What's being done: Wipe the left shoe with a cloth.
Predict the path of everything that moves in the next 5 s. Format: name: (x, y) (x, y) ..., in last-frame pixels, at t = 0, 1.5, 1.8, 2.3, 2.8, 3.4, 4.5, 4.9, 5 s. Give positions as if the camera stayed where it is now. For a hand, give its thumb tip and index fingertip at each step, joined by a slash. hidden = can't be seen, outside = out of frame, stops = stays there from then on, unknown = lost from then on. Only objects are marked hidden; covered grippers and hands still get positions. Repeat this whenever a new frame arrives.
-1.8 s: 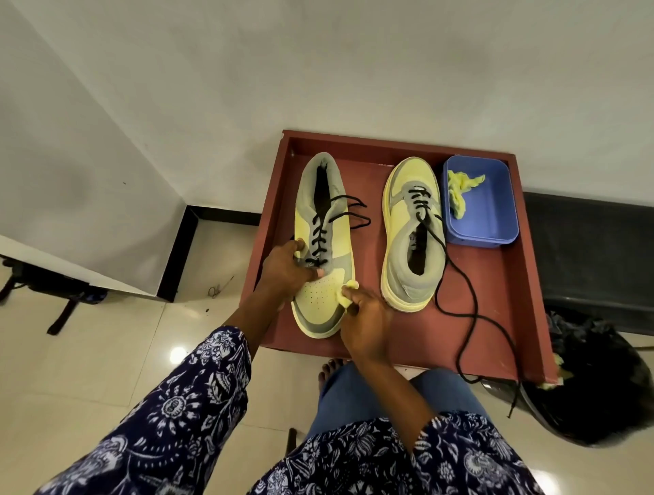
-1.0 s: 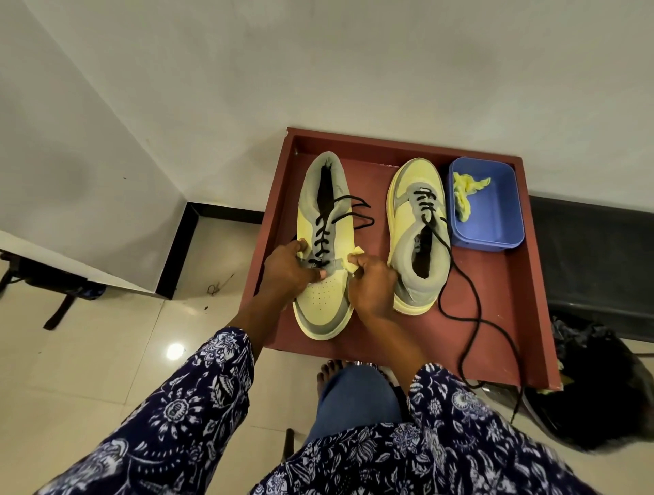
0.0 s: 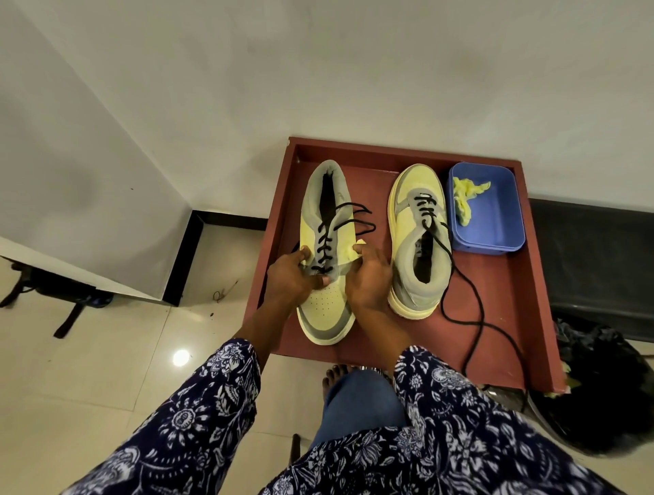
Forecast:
small yellow cloth: (359, 248) (355, 247) (354, 223) (353, 287) (353, 264) (353, 266) (352, 248) (350, 292) (345, 302)
left hand: (332, 279)/(306, 250) (317, 272)/(305, 251) stops
right hand: (363, 263)/(355, 247) (362, 254)/(356, 240) (360, 233)/(355, 214) (353, 300)/(352, 280) (359, 276)/(349, 259) (356, 278)/(354, 257) (362, 260)/(353, 243) (348, 307)/(346, 285) (346, 313)/(343, 296)

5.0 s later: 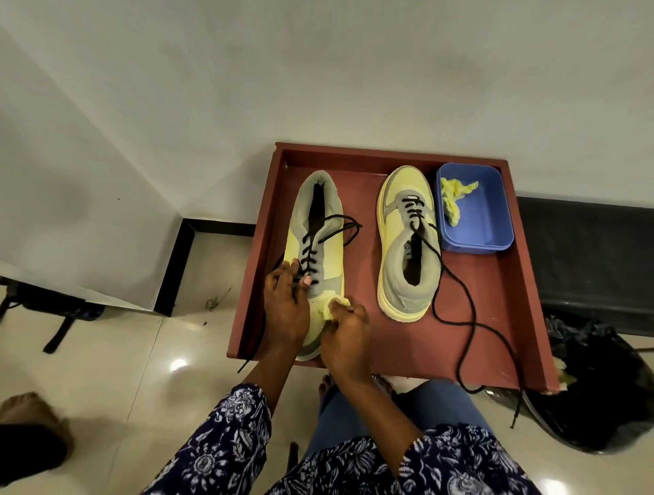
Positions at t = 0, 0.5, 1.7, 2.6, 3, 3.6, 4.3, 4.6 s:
yellow and grey sneaker: (313, 264) (315, 263) (314, 267) (312, 299) (309, 296) stops
small yellow cloth: (335, 306) (344, 313) (349, 321) (345, 269) (349, 245) (341, 263) (338, 268) (343, 235)
left hand: (305, 276)/(296, 259) (324, 243)/(301, 217) (333, 249)/(319, 246) (323, 275)/(318, 267) (317, 275)/(311, 270) (311, 275)/(306, 270) stops
right hand: (336, 318)/(333, 301) (349, 317)/(337, 304) (351, 320)/(341, 306) (343, 285)/(340, 272) (354, 252)/(347, 245) (341, 274)/(339, 254) (341, 277)/(335, 257) (349, 240)/(343, 226)

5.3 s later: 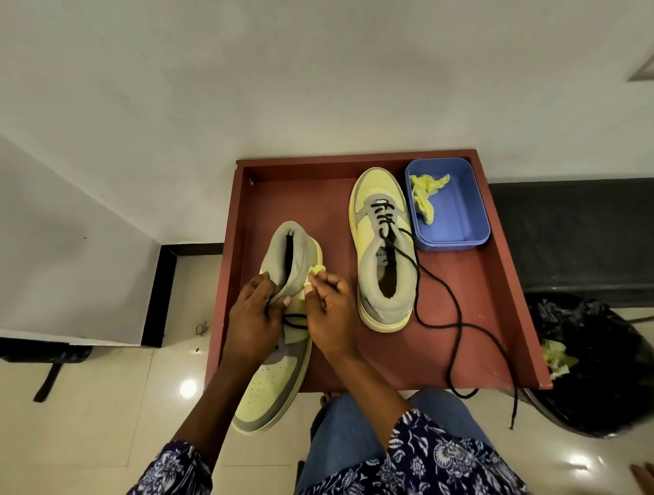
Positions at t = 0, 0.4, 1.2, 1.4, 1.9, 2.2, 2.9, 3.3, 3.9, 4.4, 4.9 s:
yellow and grey sneaker: (279, 322) (278, 322) (278, 323) (279, 321) (279, 322) (286, 322) (277, 325) (280, 324) (278, 324) (288, 311) (285, 257)
small yellow cloth: (313, 278) (316, 250) (313, 277) (311, 267) (311, 239) (311, 275) (308, 229) (319, 263) (319, 304) (361, 286) (412, 294)
left hand: (282, 295)/(278, 287) (283, 297)/(280, 288) (283, 294)/(279, 285) (283, 295)/(280, 288) (283, 292)/(280, 285) (282, 293)/(279, 287) (283, 294)/(279, 289) (283, 292)/(278, 286) (291, 289)/(282, 289) (287, 286)/(281, 268) (256, 228)/(264, 219)
right hand: (310, 287)/(309, 271) (317, 253)/(325, 237) (318, 284)/(325, 268) (319, 271)/(322, 255) (310, 242)/(313, 218) (316, 285)/(315, 264) (313, 234)/(310, 225) (323, 278)/(314, 283) (326, 313)/(310, 313) (374, 285)/(366, 265) (427, 296)/(419, 273)

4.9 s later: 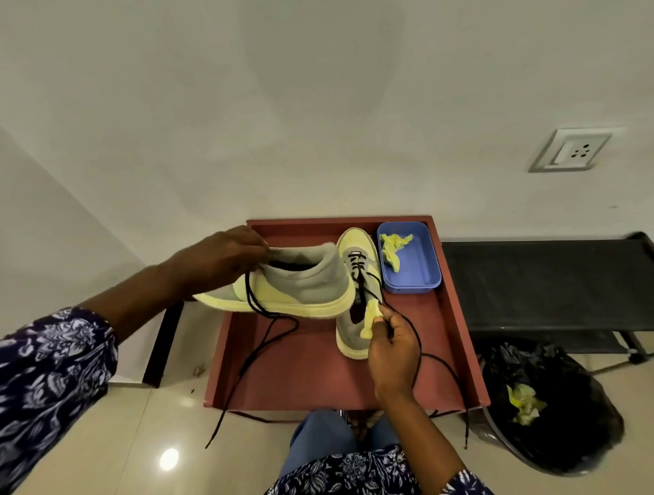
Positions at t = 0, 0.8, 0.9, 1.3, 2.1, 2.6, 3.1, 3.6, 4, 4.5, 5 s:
yellow and grey sneaker: (276, 285) (297, 300) (297, 299) (295, 298) (288, 291) stops
small yellow cloth: (370, 318) (350, 353) (348, 355) (329, 367) (298, 347) (292, 346) (310, 354) (309, 341) (316, 340) (320, 342) (295, 341)
left hand: (258, 264)/(264, 259) (264, 298)/(274, 294) (267, 300)/(277, 295) (304, 316)/(302, 305) (294, 319)/(299, 311) stops
right hand: (380, 319)/(376, 303) (357, 354)/(354, 337) (353, 356)/(350, 339) (335, 367)/(331, 354) (302, 348)/(309, 343) (290, 345)/(293, 343) (313, 355)/(316, 350) (309, 347)/(313, 329) (311, 346)/(317, 328) (311, 340)/(321, 331) (296, 346)/(302, 341)

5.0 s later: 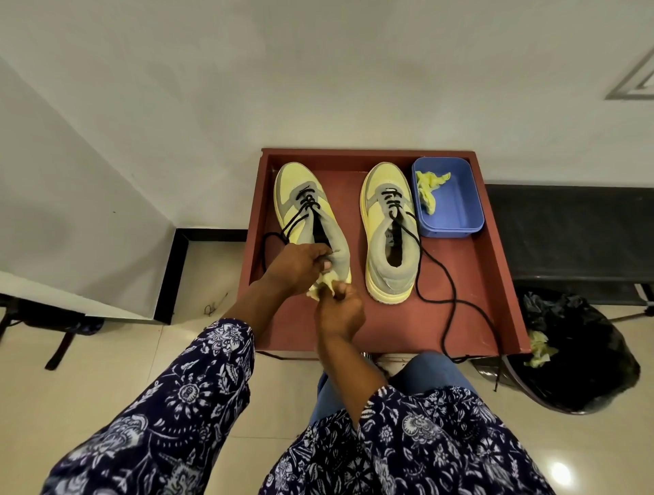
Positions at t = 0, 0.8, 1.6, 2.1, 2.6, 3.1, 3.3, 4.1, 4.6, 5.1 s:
yellow and grey sneaker: (313, 230) (312, 229) (313, 230) (312, 231) (313, 230) (313, 232) (313, 238) (314, 243) (315, 242) (311, 252)
small yellow cloth: (324, 284) (324, 284) (339, 289) (325, 290) (336, 288) (351, 281) (340, 283) (326, 240) (333, 296) (332, 263)
left hand: (326, 258)/(328, 253) (326, 259)/(328, 256) (327, 258)/(328, 256) (328, 259)/(330, 254) (324, 259)/(327, 256) (320, 266)/(325, 259) (309, 276)/(314, 265) (309, 289)/(313, 276) (310, 289)/(310, 272) (301, 307)/(302, 286)
right hand: (327, 288)/(331, 284) (326, 283)/(328, 283) (335, 286)/(339, 283) (335, 287)/(340, 286) (331, 290)/(336, 285) (344, 280)/(350, 280) (334, 288)/(337, 279) (331, 244)/(324, 234) (335, 302)/(333, 288) (335, 269)/(332, 255)

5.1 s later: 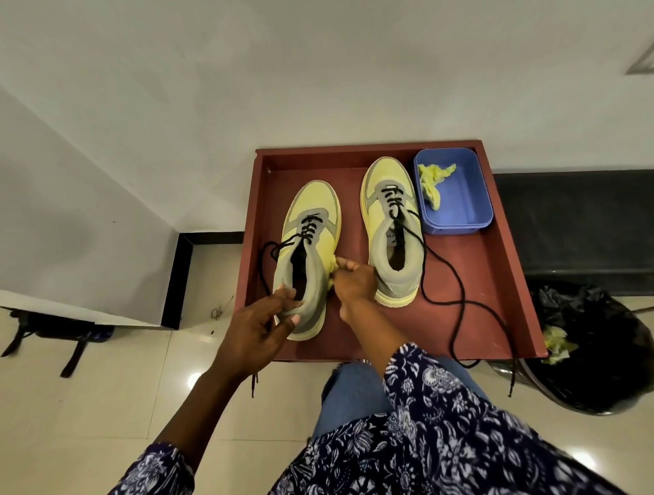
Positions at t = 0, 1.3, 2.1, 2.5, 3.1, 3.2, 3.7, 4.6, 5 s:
small yellow cloth: (333, 267) (339, 231) (331, 290) (338, 237) (325, 193) (319, 194) (289, 240) (281, 243) (301, 213)
left hand: (299, 317)/(300, 295) (289, 259)/(307, 236) (291, 256)/(305, 238) (287, 264)/(306, 248) (289, 262)/(308, 250) (289, 265)/(307, 249) (287, 261)/(291, 252) stops
right hand: (336, 273)/(332, 259) (335, 236)/(333, 231) (332, 299)/(325, 283) (345, 243)/(338, 230) (334, 195)/(323, 186) (324, 196)/(312, 190) (292, 236)/(281, 242) (291, 236)/(282, 244) (310, 204)/(298, 205)

